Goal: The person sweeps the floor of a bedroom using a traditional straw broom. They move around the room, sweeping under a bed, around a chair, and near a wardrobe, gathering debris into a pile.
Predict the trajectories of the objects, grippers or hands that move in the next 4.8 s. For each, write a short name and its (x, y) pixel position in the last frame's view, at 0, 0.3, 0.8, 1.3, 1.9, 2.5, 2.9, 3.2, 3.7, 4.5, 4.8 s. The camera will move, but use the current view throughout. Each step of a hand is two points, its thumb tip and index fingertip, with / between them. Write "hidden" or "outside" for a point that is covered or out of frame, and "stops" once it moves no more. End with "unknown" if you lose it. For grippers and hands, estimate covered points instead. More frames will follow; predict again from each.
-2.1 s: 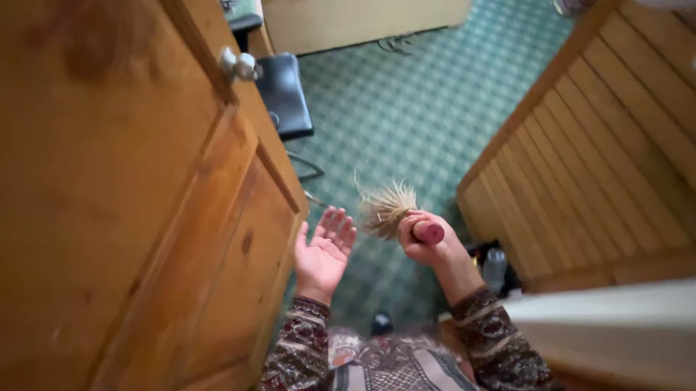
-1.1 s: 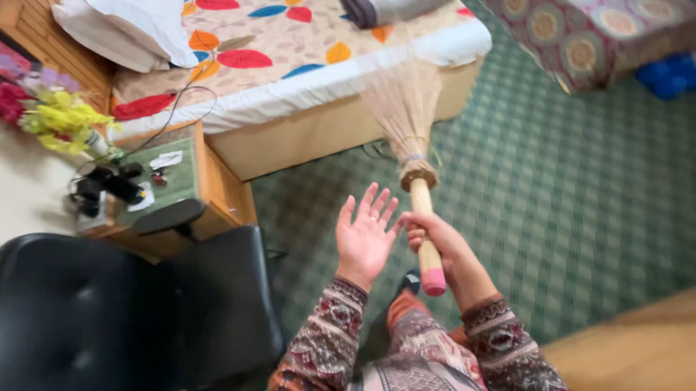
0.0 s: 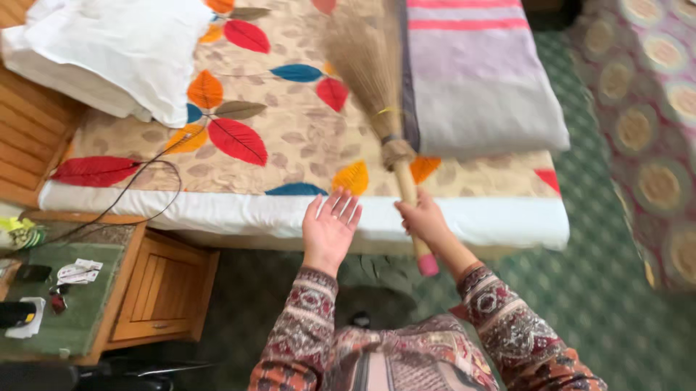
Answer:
straw broom with pink-tipped handle: (393, 139) (411, 98) (348, 191) (411, 40) (336, 89) (296, 84) (295, 102) (316, 129) (321, 211) (426, 262) (451, 320)
left hand: (319, 197)/(339, 191) (307, 213)/(319, 201) (370, 205)/(373, 198) (331, 157)/(341, 148) (307, 126)/(317, 120) (278, 155)/(286, 148) (284, 172)/(291, 164) (320, 184)/(326, 176) (373, 264)/(374, 251) (439, 361)/(441, 343) (476, 364)/(480, 350)
right hand: (396, 206)/(403, 202) (407, 150)/(413, 144) (432, 209)/(417, 196) (417, 96)/(423, 90) (381, 127)/(380, 117) (339, 116)/(337, 106) (329, 133)/(330, 127) (373, 154)/(364, 137) (381, 220)/(376, 214) (477, 292)/(471, 282) (527, 320)/(514, 308)

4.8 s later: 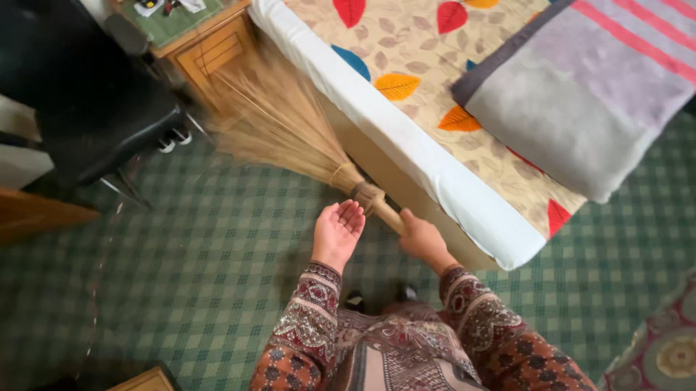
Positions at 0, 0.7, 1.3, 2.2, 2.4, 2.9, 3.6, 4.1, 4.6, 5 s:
straw broom with pink-tipped handle: (353, 182) (420, 251) (434, 273) (438, 291) (463, 287) (594, 255) outside outside outside outside
left hand: (336, 206)/(348, 204) (410, 289)/(422, 286) (375, 330)/(388, 323) (420, 321)/(427, 313) (445, 321)/(460, 316) (555, 307)/(567, 301) (694, 288)/outside outside outside outside
right hand: (404, 234)/(404, 220) (460, 316)/(462, 301) (447, 338)/(449, 333) (449, 377)/(453, 360) (475, 386)/(480, 367) (586, 356)/(589, 329) outside outside outside outside

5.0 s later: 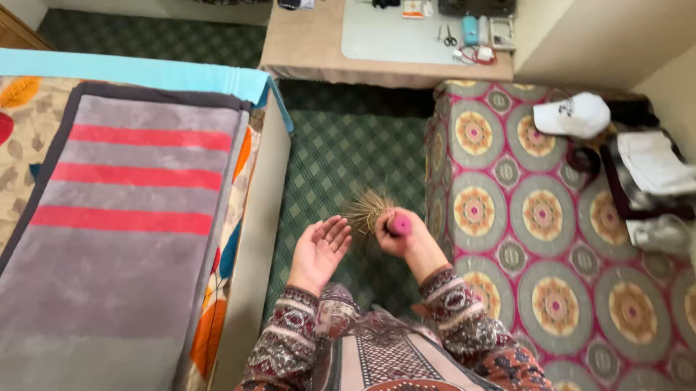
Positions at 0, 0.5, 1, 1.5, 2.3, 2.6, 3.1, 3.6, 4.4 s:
straw broom with pink-tipped handle: (378, 217) (386, 146) (381, 85) (385, 53) (391, 11) outside outside outside outside
left hand: (319, 225)/(335, 220) (309, 123)/(319, 119) (316, 91)/(324, 88) (359, 48)/(365, 45) (376, 13)/(382, 14) outside outside (270, 29)/(270, 21) (191, 6)/(193, 2)
right hand: (389, 208)/(393, 213) (399, 122)/(400, 126) (393, 75)/(395, 77) (375, 41)/(375, 47) outside outside outside outside outside

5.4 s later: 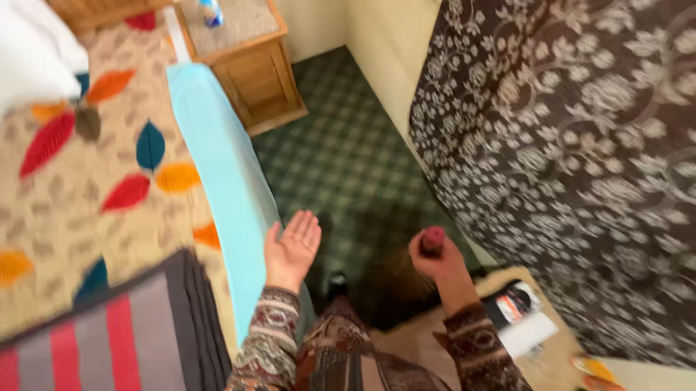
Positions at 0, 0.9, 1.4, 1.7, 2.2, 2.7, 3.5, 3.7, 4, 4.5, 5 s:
straw broom with pink-tipped handle: (419, 264) (348, 130) (335, 59) (327, 41) (322, 5) (329, 11) (309, 94) (329, 156) (309, 124) (348, 192) (345, 158)
left hand: (277, 222)/(303, 210) (232, 127)/(251, 122) (275, 111)/(285, 105) (282, 90)/(290, 86) (289, 55)/(295, 50) (319, 62)/(323, 59) (343, 135)/(345, 131) (358, 151)/(360, 146) (348, 156)/(350, 152) (406, 176)/(403, 173) (397, 156)/(392, 153)
right hand: (436, 227)/(433, 229) (360, 114)/(362, 117) (341, 46)/(343, 49) (322, 33)/(324, 35) outside (336, 49)/(340, 49) (328, 94)/(335, 94) (333, 127)/(341, 123) (315, 82)/(326, 78) (361, 189)/(366, 183) (354, 134)/(355, 128)

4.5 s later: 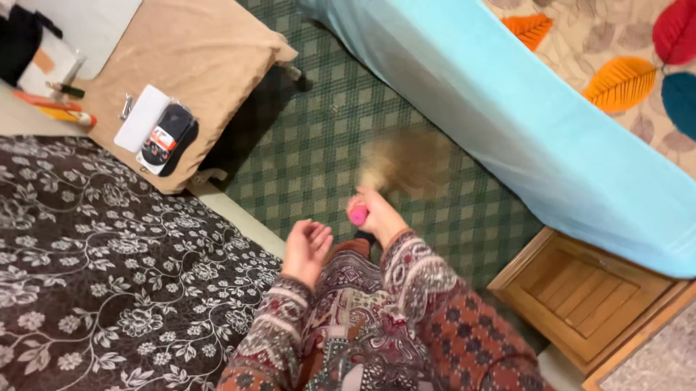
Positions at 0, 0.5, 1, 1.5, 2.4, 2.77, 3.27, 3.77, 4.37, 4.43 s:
straw broom with pink-tipped handle: (377, 177) (401, 219) (360, 178) (372, 304) (300, 209) (281, 147) outside outside outside outside
left hand: (307, 221)/(315, 226) (332, 245)/(341, 249) (347, 317)/(356, 315) (370, 324)/(377, 313) (310, 221)/(320, 216) (268, 199)/(284, 196) (288, 108)/(304, 112) (306, 25)/(318, 34) outside outside
right hand: (363, 189)/(360, 198) (404, 256)/(406, 266) (385, 235)/(388, 236) (409, 289)/(412, 297) (337, 178)/(343, 183) (318, 201)/(320, 200) outside outside outside outside

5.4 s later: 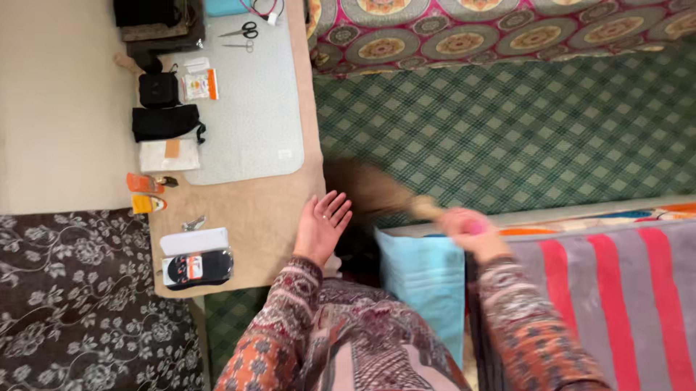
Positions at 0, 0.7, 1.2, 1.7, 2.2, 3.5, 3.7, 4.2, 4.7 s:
straw broom with pink-tipped handle: (413, 204) (377, 217) (542, 168) (359, 89) (463, 85) (538, 46) (625, 37) (564, 5) outside
left hand: (313, 198)/(335, 192) (359, 178)/(381, 178) (345, 113)/(370, 115) (368, 42)/(387, 55) (372, 52)/(384, 64) outside/(541, 1) outside outside outside/(649, 1)
right hand: (423, 219)/(425, 221) (403, 236)/(407, 241) (496, 166)/(496, 178) (384, 116)/(388, 122) (414, 110)/(417, 114) (568, 73)/(566, 74) (566, 45)/(563, 48) (549, 35)/(548, 31) (662, 61)/(660, 67)

